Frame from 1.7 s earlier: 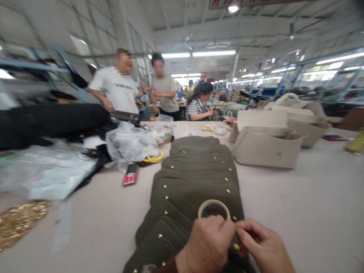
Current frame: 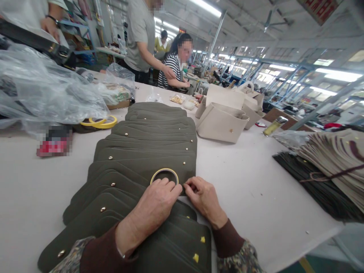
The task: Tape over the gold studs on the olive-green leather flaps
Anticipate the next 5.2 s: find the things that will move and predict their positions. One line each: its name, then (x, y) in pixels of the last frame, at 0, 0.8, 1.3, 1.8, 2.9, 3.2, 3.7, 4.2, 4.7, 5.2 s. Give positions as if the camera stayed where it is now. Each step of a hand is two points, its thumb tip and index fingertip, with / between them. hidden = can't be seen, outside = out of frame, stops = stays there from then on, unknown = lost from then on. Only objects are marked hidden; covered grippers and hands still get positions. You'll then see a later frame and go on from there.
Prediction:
yellow tape roll: (164, 183) (161, 182) (163, 182) (167, 182) (164, 180) (164, 181) (164, 181) (154, 167) (164, 175) (167, 181)
left hand: (173, 194)/(175, 197) (169, 194)/(171, 199) (173, 193)/(173, 198) (177, 192)/(182, 177) (173, 192)/(176, 194) (173, 194)/(176, 195) (172, 193)/(175, 194) (168, 177)/(171, 172) (170, 189)/(174, 192) (175, 190)/(181, 178)
right hand: (187, 187)/(186, 190) (193, 177)/(193, 175) (194, 161)/(193, 165) (186, 190)/(181, 185) (188, 176)/(187, 178) (185, 176)/(183, 180) (187, 179)/(184, 181) (192, 169)/(190, 172) (194, 172)/(191, 172) (184, 188)/(180, 187)

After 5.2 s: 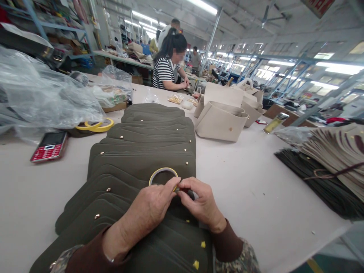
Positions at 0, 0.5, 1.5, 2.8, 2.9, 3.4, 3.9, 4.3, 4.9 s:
left hand: (173, 193)/(179, 179) (171, 190)/(176, 192) (173, 195)/(175, 196) (175, 193)/(181, 179) (176, 194)/(180, 181) (174, 189)/(175, 197) (173, 190)/(175, 191) (171, 191)/(175, 192) (167, 188)/(171, 190)
right hand: (182, 190)/(177, 190) (184, 190)/(179, 195) (187, 183)/(186, 183) (188, 188)/(184, 185) (184, 191)/(179, 188) (183, 189)/(181, 193) (189, 172)/(188, 176) (188, 174)/(188, 173) (186, 174)/(184, 178)

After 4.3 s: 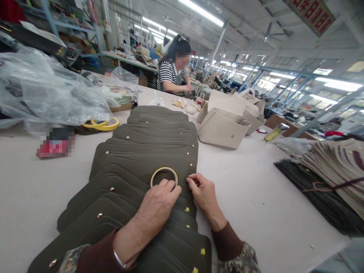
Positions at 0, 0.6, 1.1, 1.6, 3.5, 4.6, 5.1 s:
yellow tape roll: (164, 181) (163, 183) (164, 168) (167, 171) (170, 180) stops
left hand: (173, 196)/(176, 197) (168, 192)/(172, 195) (169, 179)/(175, 181) (175, 182)/(176, 187) (181, 191)/(183, 196) (178, 194)/(180, 196) (179, 193)/(180, 195)
right hand: (189, 179)/(189, 179) (188, 179)/(185, 184) (193, 180)/(188, 181) (196, 179)/(191, 176) (187, 190)/(187, 195) (191, 186)/(190, 192) (193, 189)/(191, 193)

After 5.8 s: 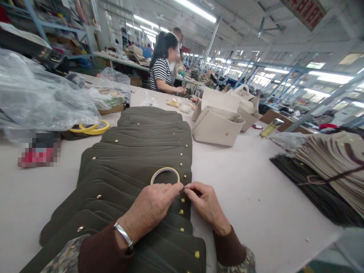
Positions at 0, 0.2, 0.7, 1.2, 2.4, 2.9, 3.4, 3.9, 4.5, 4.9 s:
left hand: (175, 194)/(182, 188) (176, 193)/(183, 179) (175, 192)/(178, 194) (169, 192)/(171, 194) (173, 198)/(173, 200) (172, 197)/(173, 200) (172, 190)/(177, 189) (176, 194)/(181, 183) (174, 194)/(174, 199) (172, 196)/(172, 197)
right hand: (187, 191)/(184, 194) (185, 192)/(181, 187) (185, 193)/(181, 196) (189, 178)/(189, 180) (184, 193)/(183, 197) (187, 195)/(186, 200) (184, 197)/(183, 204) (183, 192)/(178, 193) (185, 184)/(186, 187) (183, 189)/(181, 192)

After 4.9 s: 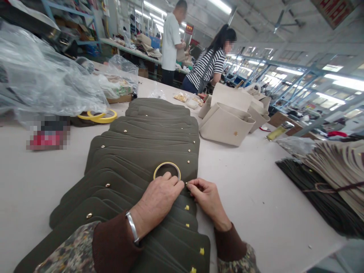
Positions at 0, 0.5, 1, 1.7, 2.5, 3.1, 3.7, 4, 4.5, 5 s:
yellow tape roll: (167, 176) (166, 176) (167, 176) (171, 176) (167, 170) (165, 174) (168, 173) (166, 169) (170, 173) (170, 174)
left hand: (178, 191)/(178, 193) (177, 189)/(177, 192) (177, 188)/(178, 191) (182, 188)/(188, 173) (178, 184)/(180, 187) (174, 186)/(176, 188) (183, 186)/(183, 188) (179, 181)/(182, 181) (182, 184)/(186, 172) (183, 185)/(183, 191)
right hand: (189, 185)/(187, 188) (190, 183)/(191, 182) (187, 182)/(184, 183) (192, 186)/(189, 180) (192, 173)/(192, 174) (189, 169)/(191, 167) (189, 169)/(187, 172) (190, 181)/(187, 184) (188, 184)/(183, 184) (188, 181)/(186, 184)

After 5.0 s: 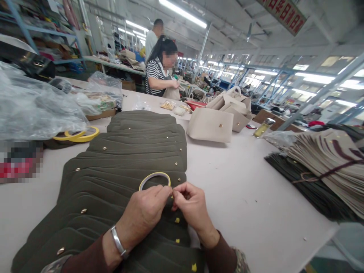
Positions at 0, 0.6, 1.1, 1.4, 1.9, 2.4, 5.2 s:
yellow tape roll: (155, 187) (150, 185) (151, 190) (149, 193) (150, 186) (148, 188) (164, 175)
beige handbag with gold clasp: (210, 125) (210, 125) (210, 125) (210, 125) (210, 125) (210, 125) (245, 160)
left hand: (168, 197)/(170, 204) (163, 195)/(164, 200) (160, 201)/(166, 204) (161, 199)/(167, 204) (164, 195)/(168, 197) (161, 196)/(166, 198) (204, 161)/(192, 140)
right hand: (175, 192)/(174, 195) (181, 185)/(181, 188) (179, 202)/(177, 194) (178, 204)/(176, 194) (174, 203)/(176, 194) (181, 190)/(180, 191) (226, 171)/(218, 167)

